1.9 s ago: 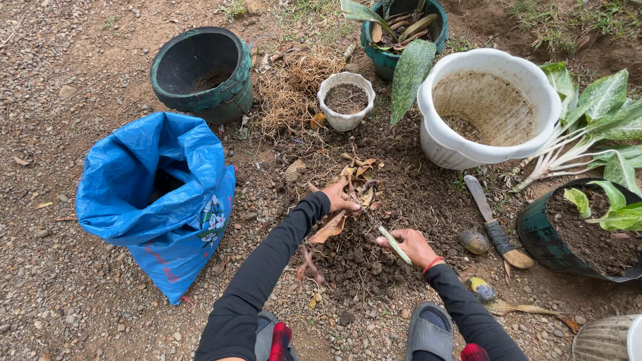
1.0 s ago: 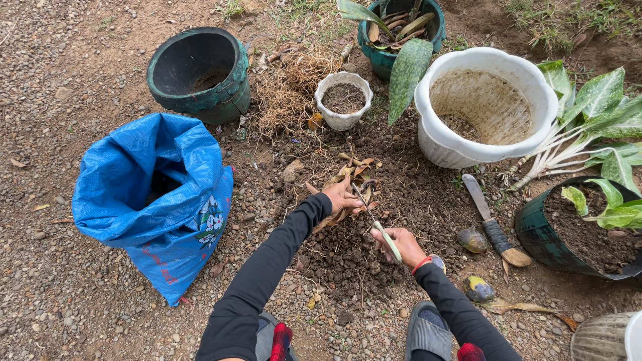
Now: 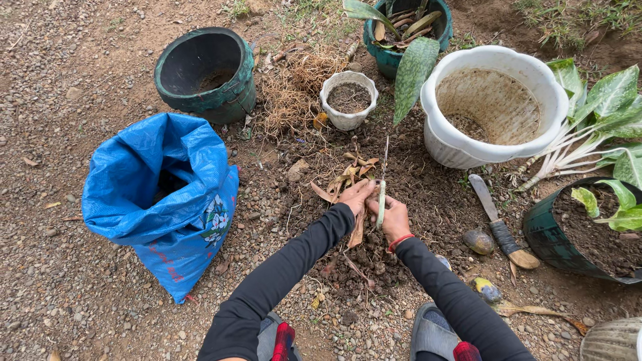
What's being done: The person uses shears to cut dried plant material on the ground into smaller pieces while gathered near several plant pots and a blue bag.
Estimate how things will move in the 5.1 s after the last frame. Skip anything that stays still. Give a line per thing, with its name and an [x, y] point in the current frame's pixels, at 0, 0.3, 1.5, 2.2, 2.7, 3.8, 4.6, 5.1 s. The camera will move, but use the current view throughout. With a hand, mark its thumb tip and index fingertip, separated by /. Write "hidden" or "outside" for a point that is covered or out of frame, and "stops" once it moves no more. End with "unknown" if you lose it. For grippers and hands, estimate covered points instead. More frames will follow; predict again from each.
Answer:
shears with pale green handles: [383, 183] [390, 181] [383, 224] [380, 229] [380, 221] [381, 228] [388, 229] [388, 225]
bunch of reddish-brown dried leaves: [359, 216] [360, 209] [353, 205] [348, 204] [356, 205] [356, 208] [360, 205] [365, 205]
left hand: [371, 183]/[370, 181] [373, 202]/[376, 203] [355, 193]/[353, 193] [351, 191]/[351, 192] [368, 192]/[367, 195] [359, 189]/[363, 199] [370, 190]/[371, 185] [375, 202]/[374, 199]
right hand: [369, 202]/[369, 201] [374, 200]/[372, 201] [381, 234]/[385, 247] [378, 238]/[380, 246] [378, 232]/[387, 247] [376, 236]/[383, 251] [383, 237]/[383, 249] [383, 233]/[390, 246]

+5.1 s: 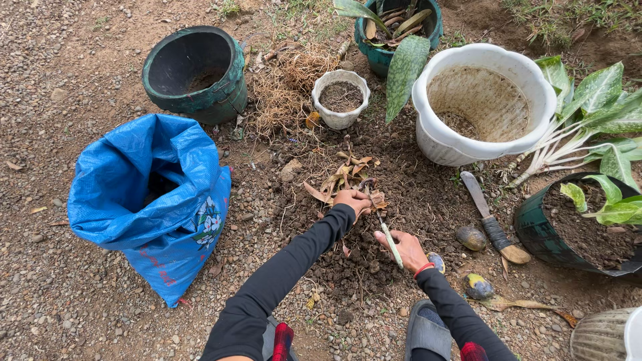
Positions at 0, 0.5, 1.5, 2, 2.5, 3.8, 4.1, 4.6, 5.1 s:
left hand: [369, 202]/[368, 200] [368, 192]/[369, 188] [362, 203]/[363, 201] [370, 201]/[368, 204] [380, 200]/[380, 209] [361, 195]/[369, 191] [364, 193]/[363, 188] [368, 205]/[366, 196] [364, 199]/[364, 200]

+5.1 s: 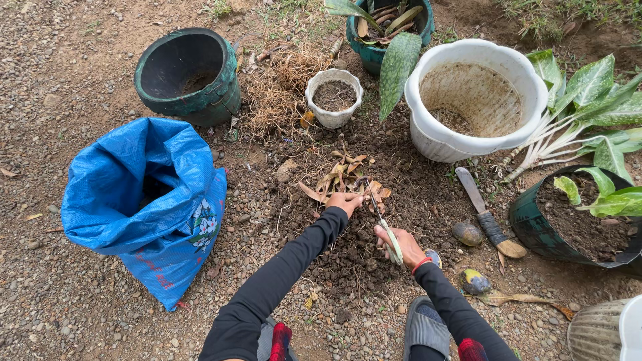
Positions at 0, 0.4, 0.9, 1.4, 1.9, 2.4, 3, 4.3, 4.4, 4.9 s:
left hand: [360, 199]/[359, 200] [361, 200]/[359, 200] [357, 194]/[358, 192] [362, 202]/[361, 203] [362, 199]/[361, 202] [363, 197]/[362, 203] [358, 195]/[359, 197] [348, 170]/[352, 169] [352, 174]/[355, 171] [359, 188]/[361, 190]
right hand: [378, 228]/[382, 246] [379, 229]/[389, 246] [373, 232]/[381, 242] [374, 236]/[384, 248] [375, 234]/[389, 246] [377, 235]/[387, 242] [377, 237]/[389, 243] [375, 240]/[377, 237] [373, 238]/[377, 234] [381, 233]/[393, 233]

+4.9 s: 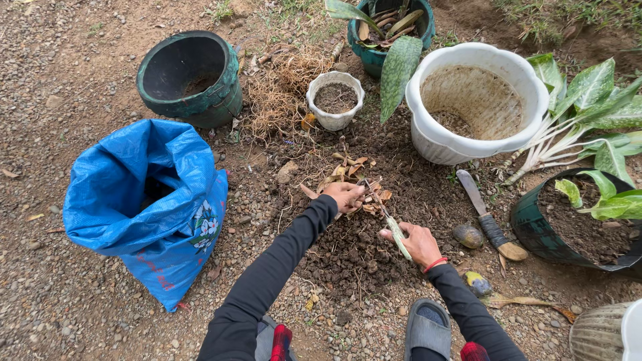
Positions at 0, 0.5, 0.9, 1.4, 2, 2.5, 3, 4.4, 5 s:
shears with pale green handles: [389, 219] [380, 220] [381, 218] [382, 220] [375, 218] [373, 221] [423, 203] [370, 173] [368, 171]
left hand: [362, 188]/[364, 191] [361, 198]/[359, 202] [365, 201]/[366, 198] [356, 187]/[359, 182] [359, 194]/[355, 186] [349, 189]/[345, 183] [368, 186]/[369, 181] [340, 229]/[345, 170] [315, 203]/[327, 170]
right hand: [384, 233]/[395, 234] [374, 230]/[391, 245] [376, 227]/[382, 236] [377, 233]/[384, 238] [370, 227]/[374, 235] [370, 230]/[380, 248] [420, 218]/[424, 214] [376, 195]/[379, 183] [375, 193]/[377, 178]

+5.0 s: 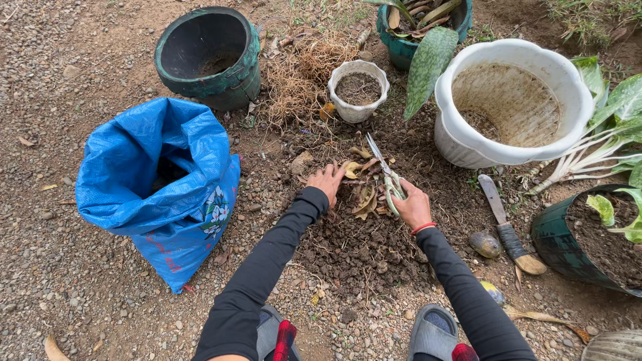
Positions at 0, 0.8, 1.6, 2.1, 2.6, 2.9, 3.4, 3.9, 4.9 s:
shears with pale green handles: [386, 169] [410, 164] [397, 170] [390, 165] [407, 159] [427, 156] [448, 154] [410, 171] [397, 173]
bunch of long olive-tan dried leaves: hidden [358, 151] [332, 144] [334, 182] [359, 188] [364, 196] [364, 167] [368, 174] [351, 165]
left hand: [329, 198]/[343, 165] [363, 174]/[371, 150] [356, 159]/[350, 154] [349, 183]/[346, 181] [367, 192]/[373, 194] [374, 192]/[383, 205] [366, 162]/[374, 168] [372, 157]/[391, 160] [325, 132]/[345, 129]
right hand: [391, 193]/[395, 177] [402, 184]/[402, 180] [389, 191]/[389, 185] [388, 189]/[391, 179] [398, 181]/[398, 179] [407, 177]/[408, 174] [424, 166]/[427, 166] [390, 184]/[393, 182] [383, 191]/[377, 192]

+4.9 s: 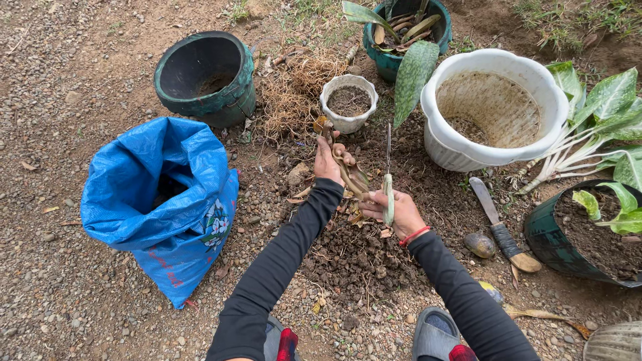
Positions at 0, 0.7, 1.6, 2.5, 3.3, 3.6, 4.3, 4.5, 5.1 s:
shears with pale green handles: [388, 174] [395, 169] [394, 166] [384, 221] [379, 228] [382, 222] stops
bunch of long olive-tan dried leaves: [344, 168] [344, 169] [368, 193] [357, 199] [359, 210] [361, 209] stops
left hand: [317, 137]/[337, 134] [309, 146]/[329, 147] [374, 200]/[368, 174] [356, 188]/[358, 198] [365, 202]/[359, 215] [361, 203]/[363, 207] [361, 203]/[362, 206] stops
right hand: [376, 192]/[370, 194] [376, 188]/[371, 185] [386, 190]/[384, 188] [379, 234]/[383, 242] [377, 236]/[382, 255] [383, 228]/[387, 248] [378, 231]/[389, 250] [378, 233]/[381, 244] [379, 232]/[391, 249]

